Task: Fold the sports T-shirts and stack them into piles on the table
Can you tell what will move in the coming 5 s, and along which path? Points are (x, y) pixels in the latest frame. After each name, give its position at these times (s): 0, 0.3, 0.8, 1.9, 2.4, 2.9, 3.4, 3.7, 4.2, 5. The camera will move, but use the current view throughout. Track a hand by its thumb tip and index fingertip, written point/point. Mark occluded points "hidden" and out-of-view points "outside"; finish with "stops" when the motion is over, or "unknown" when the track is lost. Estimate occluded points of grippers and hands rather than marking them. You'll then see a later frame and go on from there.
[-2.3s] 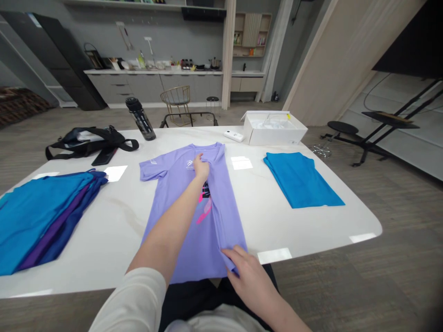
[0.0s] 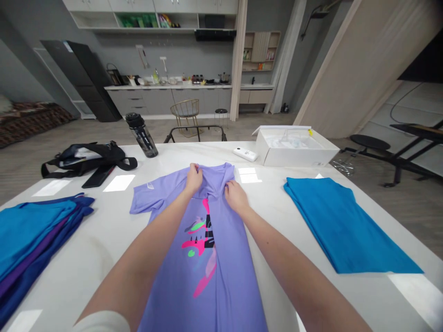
lavender sports T-shirt: (206, 231) (203, 231) (204, 230) (201, 231) (201, 232) (191, 237) (186, 240) (183, 243) (187, 241) (198, 234)
left hand: (200, 170)/(200, 167) (190, 176)/(195, 169) (196, 174)/(194, 169) (192, 187)/(193, 174) (212, 196)/(213, 186) (144, 191)/(140, 185) (149, 186)/(147, 175) (161, 201)/(160, 179) (162, 206)/(169, 193) (184, 197)/(190, 189)
right hand: (226, 188)/(225, 186) (225, 187)/(228, 179) (225, 184)/(227, 176) (221, 178)/(224, 172) (214, 190)/(217, 183) (202, 199)/(206, 189) (157, 191)/(157, 195) (156, 188)/(157, 190) unknown

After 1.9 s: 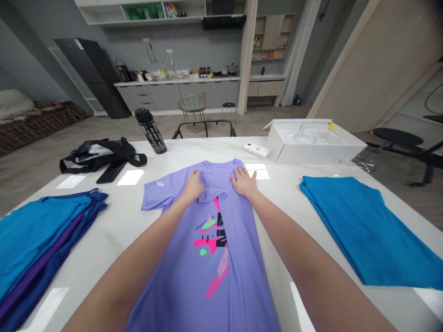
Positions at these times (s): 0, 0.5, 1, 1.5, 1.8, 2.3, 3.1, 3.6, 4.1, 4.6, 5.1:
lavender sports T-shirt: (211, 229) (211, 231) (201, 235) (196, 238) (194, 241) (197, 240) (209, 233) (215, 231) (214, 231) (217, 230) (216, 227)
left hand: (201, 185)/(202, 171) (222, 194)/(223, 184) (155, 188)/(150, 181) (159, 182)/(157, 172) (171, 199)/(170, 176) (172, 203)/(179, 190) (194, 194)/(200, 187) (204, 182)/(199, 173) (201, 166)/(197, 169) (204, 163)/(202, 164) (209, 173)/(212, 170)
right hand: (232, 175)/(235, 168) (224, 187)/(227, 181) (213, 197)/(216, 187) (167, 189)/(168, 191) (166, 185)/(167, 187) unknown

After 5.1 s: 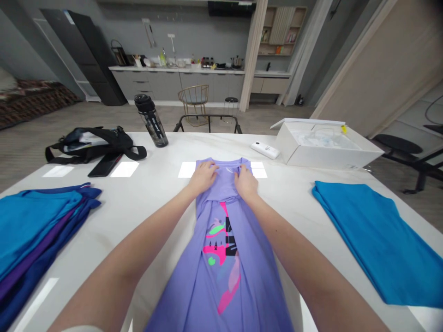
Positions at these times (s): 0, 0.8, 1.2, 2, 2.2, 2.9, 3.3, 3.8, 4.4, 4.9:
lavender sports T-shirt: (221, 232) (225, 254) (225, 269) (232, 296) (234, 304) (237, 277) (239, 266) (240, 271) (241, 272) (240, 279)
left hand: (216, 173)/(219, 169) (201, 241)/(202, 226) (189, 319)/(191, 297) outside outside (215, 251)/(206, 227) (221, 204)/(221, 199) (229, 217)/(233, 203) (236, 239)/(222, 215) (241, 225)/(230, 204)
right hand: (235, 173)/(238, 167) (207, 231)/(200, 223) (192, 296)/(192, 271) outside/(222, 306) outside outside outside outside outside outside

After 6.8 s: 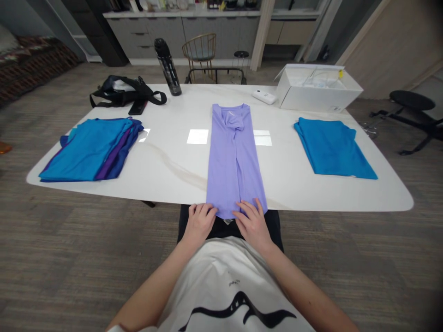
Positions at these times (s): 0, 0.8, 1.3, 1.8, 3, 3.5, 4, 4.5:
lavender sports T-shirt: (234, 155) (236, 158) (236, 159) (236, 159) (237, 160) (237, 151) (236, 145) (236, 145)
left hand: (213, 215)/(217, 212) (213, 222)/(215, 220) (212, 220)/(216, 221) (208, 220)/(214, 218) (212, 210)/(215, 208) (217, 174)/(216, 174) (218, 157)/(219, 156) (222, 163)/(221, 159)
right hand: (238, 217)/(231, 213) (240, 219)/(239, 212) (259, 220)/(255, 219) (263, 221)/(261, 216) (263, 214)/(265, 218) (268, 182)/(270, 181) (267, 177)/(257, 165) (263, 166)/(263, 169)

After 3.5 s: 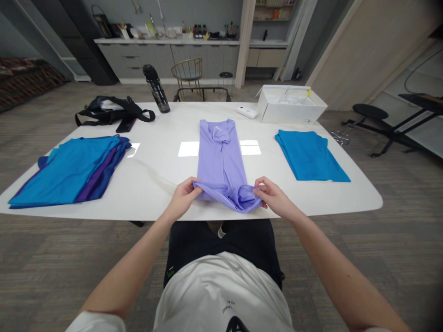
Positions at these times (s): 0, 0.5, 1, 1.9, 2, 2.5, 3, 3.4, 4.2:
lavender sports T-shirt: (221, 164) (221, 158) (222, 158) (221, 159) (222, 158) (223, 158) (222, 145) (220, 136) (219, 143)
left hand: (204, 187)/(203, 187) (205, 170)/(206, 169) (209, 176)/(209, 172) (211, 175)/(212, 174) (209, 175)/(209, 174) (207, 171)/(213, 174) (207, 133)/(217, 137) (210, 111)/(217, 114) (205, 115)/(206, 113)
right hand: (252, 192)/(255, 191) (251, 187)/(243, 176) (248, 177)/(249, 179) (243, 179)/(248, 178) (245, 178)/(249, 176) (246, 171)/(240, 177) (242, 134)/(232, 136) (236, 114)/(229, 114) (229, 114)/(228, 115)

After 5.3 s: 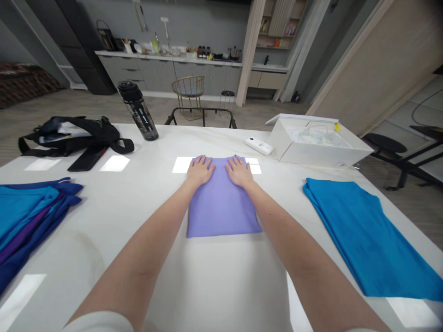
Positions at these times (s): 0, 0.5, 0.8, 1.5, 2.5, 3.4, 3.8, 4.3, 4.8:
left hand: (213, 165)/(210, 158) (222, 178)/(222, 169) (222, 185)/(218, 174) (223, 206)/(221, 191) (218, 243)/(216, 218) (201, 296)/(202, 261) (199, 207)/(200, 192) (202, 169)/(194, 163) (209, 164)/(206, 160)
right hand: (226, 165)/(229, 159) (222, 174)/(223, 167) (231, 179)/(232, 169) (227, 200)/(228, 187) (233, 234)/(235, 211) (263, 269)/(260, 241) (253, 200)/(257, 188) (240, 169)/(246, 166) (241, 167)/(242, 163)

